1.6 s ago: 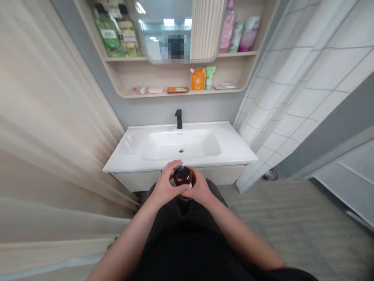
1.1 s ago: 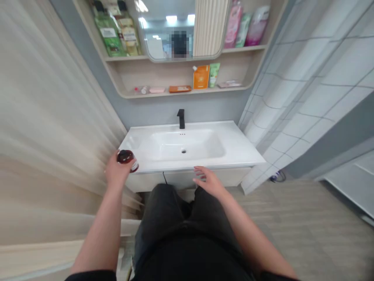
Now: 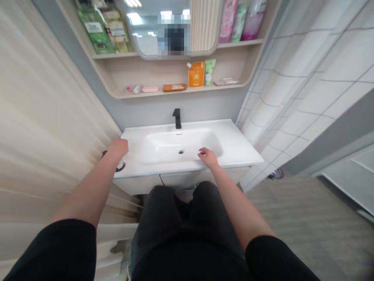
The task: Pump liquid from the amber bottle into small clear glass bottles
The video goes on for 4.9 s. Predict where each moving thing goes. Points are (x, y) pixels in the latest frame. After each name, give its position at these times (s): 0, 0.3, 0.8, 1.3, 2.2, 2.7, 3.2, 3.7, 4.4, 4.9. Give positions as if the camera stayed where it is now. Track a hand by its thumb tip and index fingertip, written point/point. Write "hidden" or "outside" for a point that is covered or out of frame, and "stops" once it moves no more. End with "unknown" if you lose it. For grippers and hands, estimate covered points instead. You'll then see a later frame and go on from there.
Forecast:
small clear glass bottle: hidden (137, 147) (177, 157) stops
white pump top with tube: hidden hidden (176, 153) (177, 152) (177, 152) (176, 151) (176, 152) (172, 147) (129, 164) (132, 167)
right hand: (200, 154)/(199, 151) (198, 155)/(197, 152) (175, 166)/(175, 151) (176, 164)/(178, 152) stops

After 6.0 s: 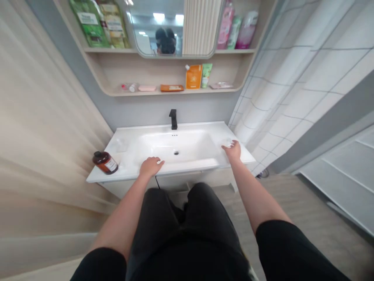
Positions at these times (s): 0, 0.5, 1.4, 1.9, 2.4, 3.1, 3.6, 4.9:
amber bottle with white label: (106, 163) (106, 163) (110, 163) (181, 186) (183, 183) (181, 190) (183, 185) (185, 179)
black bottle cap: (97, 155) (97, 155) (104, 157) (176, 176) (179, 174) (177, 178) (166, 170) hidden
small clear glass bottle: (206, 149) (228, 145) stops
left hand: (164, 162)/(161, 163) (160, 160)/(159, 157) (121, 163)/(104, 153) (180, 178)/(184, 171) (187, 177)/(185, 166) (189, 180)/(188, 180) (170, 173)/(170, 164) unknown

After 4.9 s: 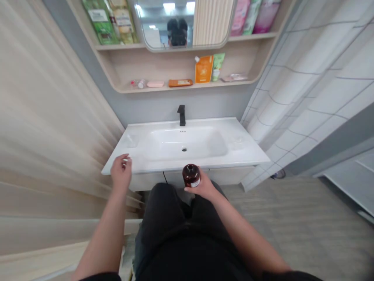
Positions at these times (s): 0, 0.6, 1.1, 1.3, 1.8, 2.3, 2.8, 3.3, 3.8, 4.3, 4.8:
amber bottle with white label: (192, 176) (180, 161) (171, 150) (171, 146) (168, 143) (171, 146) stops
small clear glass bottle: (239, 142) (239, 142) (240, 141) (239, 141) (191, 140) (185, 147) stops
right hand: (184, 188)/(188, 169) (179, 178)/(187, 153) (230, 142)/(243, 137) (230, 142)/(245, 137) (190, 146)/(195, 136) (182, 154)/(186, 144) stops

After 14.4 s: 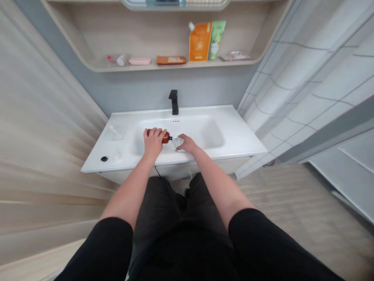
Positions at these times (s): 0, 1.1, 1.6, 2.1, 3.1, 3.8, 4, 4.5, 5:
amber bottle with white label: (160, 137) (160, 137) (155, 132) (138, 135) (97, 143) stops
white pump top with tube: (117, 155) (117, 155) (117, 155) (117, 155) (117, 155) (123, 156) (137, 137) (167, 129) (176, 135)
left hand: (162, 139)/(168, 131) (163, 139)/(166, 130) (161, 134)/(150, 125) unknown

